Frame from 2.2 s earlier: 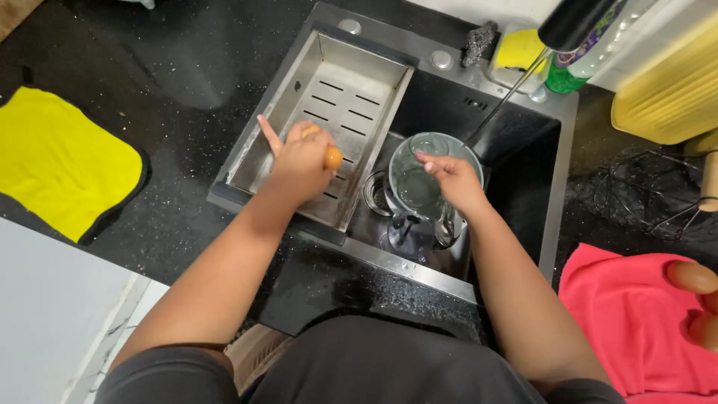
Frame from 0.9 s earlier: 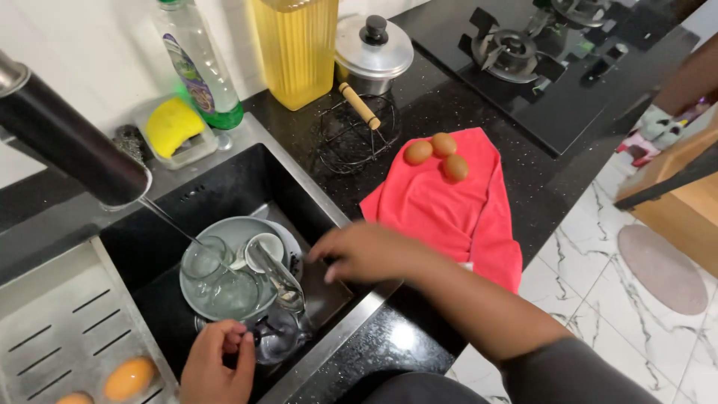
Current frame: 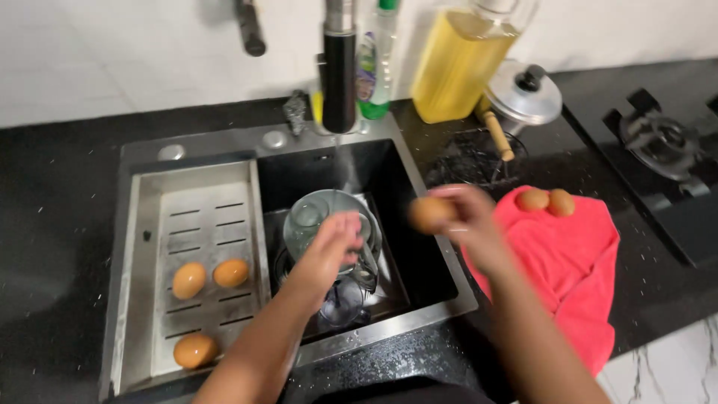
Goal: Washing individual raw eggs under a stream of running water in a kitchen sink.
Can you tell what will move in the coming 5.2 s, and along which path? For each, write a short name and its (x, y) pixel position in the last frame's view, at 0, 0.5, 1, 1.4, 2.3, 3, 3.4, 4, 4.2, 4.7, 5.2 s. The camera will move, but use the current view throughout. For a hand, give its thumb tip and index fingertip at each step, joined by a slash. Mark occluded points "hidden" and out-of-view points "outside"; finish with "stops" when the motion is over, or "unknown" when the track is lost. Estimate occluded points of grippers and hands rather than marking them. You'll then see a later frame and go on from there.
brown egg: (431, 213) (346, 220) (337, 218) stops
left hand: (350, 225)/(359, 220) (331, 201)/(345, 208) (320, 195)/(339, 206) (322, 197)/(344, 206) (319, 194)/(336, 220) (329, 195)/(341, 213) (325, 193)/(338, 207) (319, 191)/(334, 207) (326, 194)/(338, 209) (330, 194)/(340, 211) (316, 196)/(337, 203)
right hand: (440, 227)/(436, 196) (340, 195)/(341, 193) (336, 192)/(326, 199) (341, 192)/(330, 200) (338, 192)/(332, 199) (332, 196)/(322, 193) (331, 196)/(322, 201) (331, 197)/(322, 203) (337, 195)/(330, 207) (344, 190)/(338, 211) (340, 191)/(325, 201)

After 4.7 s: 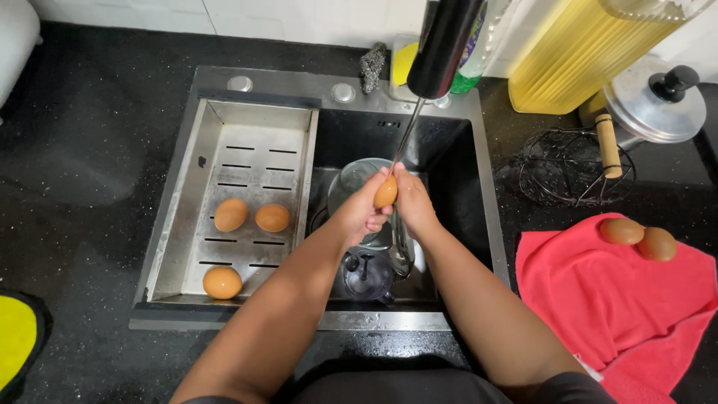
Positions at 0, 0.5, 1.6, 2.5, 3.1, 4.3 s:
left hand: (383, 168)/(390, 190) (367, 166)/(389, 179) (363, 168)/(378, 196) (368, 167)/(391, 172) (369, 164)/(387, 183) (379, 170)/(391, 171)
right hand: (399, 166)/(387, 187) (395, 167)/(375, 174) (388, 168)/(371, 170) (390, 168)/(374, 169) (370, 185)/(369, 171) (386, 181)/(370, 168)

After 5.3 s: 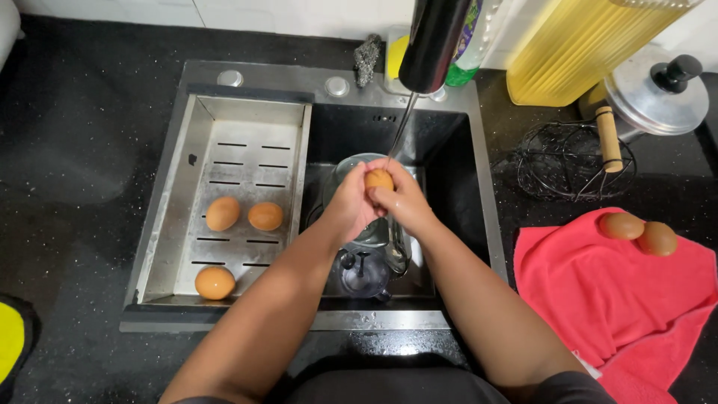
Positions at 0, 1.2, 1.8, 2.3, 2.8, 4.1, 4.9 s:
left hand: (360, 163)/(388, 169) (375, 166)/(396, 166) (371, 167)/(388, 184) (365, 162)/(392, 178) (366, 162)/(393, 179) (382, 164)/(398, 166) (369, 168)/(373, 172)
right hand: (370, 188)/(367, 171) (391, 164)/(375, 171) (383, 168)/(371, 174) (387, 170)/(373, 176) (382, 171)/(372, 177) (402, 157)/(380, 166) (389, 166)/(374, 169)

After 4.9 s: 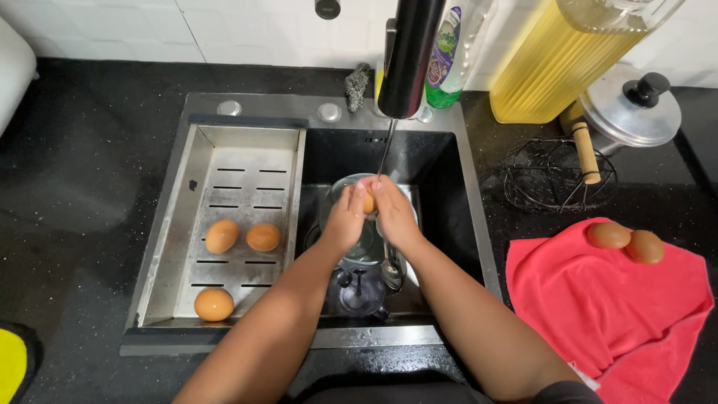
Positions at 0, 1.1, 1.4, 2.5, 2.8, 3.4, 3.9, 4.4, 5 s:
brown egg: (368, 202) (374, 205) (363, 195) (358, 193) (365, 187) (362, 186) (356, 193) (362, 186) (363, 194)
left hand: (360, 186)/(364, 190) (369, 193)/(363, 190) (346, 184)/(355, 190) (343, 177)/(359, 189) (353, 184)/(354, 181) (358, 190)/(357, 175) (345, 178)/(355, 185) (361, 188)/(364, 178) (341, 177)/(360, 182)
right hand: (378, 183)/(364, 187) (382, 181)/(369, 201) (358, 199)/(361, 188) (361, 196)/(354, 181) (367, 187)/(359, 181) (369, 187)/(363, 178) (355, 204)/(352, 178) (372, 183)/(364, 174) (378, 180)/(366, 187)

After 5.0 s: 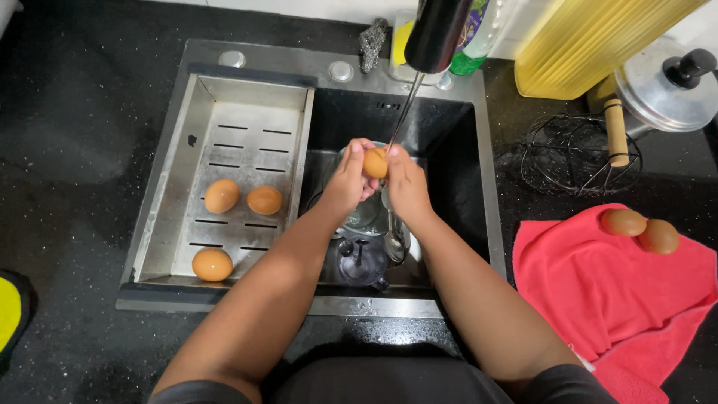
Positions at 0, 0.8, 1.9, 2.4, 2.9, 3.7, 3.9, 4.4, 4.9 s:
brown egg: (375, 164) (374, 155) (268, 171) (270, 165) (275, 168) stops
brown egg: (623, 222) (623, 222) (623, 222) (623, 222) (618, 213) (457, 192) (395, 179) stops
left hand: (354, 143)/(374, 150) (361, 146)/(370, 148) (265, 188)/(253, 166) (287, 206)/(278, 161) (329, 284)/(327, 244) (396, 169)/(410, 164) (378, 176)/(395, 173) (377, 170)/(395, 180) (374, 164)/(394, 172)
right hand: (395, 149)/(380, 155) (377, 158)/(379, 141) (360, 227)/(351, 227) (494, 261)/(494, 242) (610, 233)/(621, 203) (449, 202)/(459, 170) (389, 192)/(393, 162) (396, 172)/(388, 165) (391, 173)/(384, 168)

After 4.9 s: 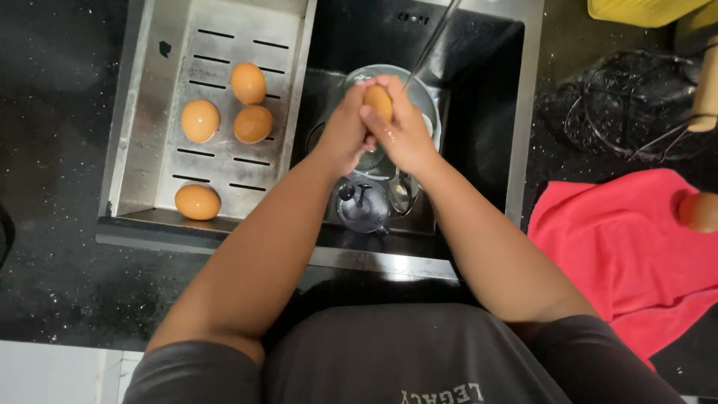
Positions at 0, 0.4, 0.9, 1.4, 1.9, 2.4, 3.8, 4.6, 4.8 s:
left hand: (358, 83)/(383, 95) (362, 77)/(387, 91) (362, 77)/(380, 108) (367, 74)/(383, 111) (382, 70)/(393, 102) (379, 72)/(401, 80) (364, 67)/(388, 100) (358, 72)/(381, 86) (366, 71)/(385, 101)
right hand: (375, 96)/(369, 89) (375, 85)/(372, 82) (374, 92)/(376, 90) (386, 81)/(377, 90) (392, 80)/(381, 77) (403, 69)/(378, 80) (400, 70)/(378, 86) (364, 100)/(366, 79) (374, 87)/(369, 91)

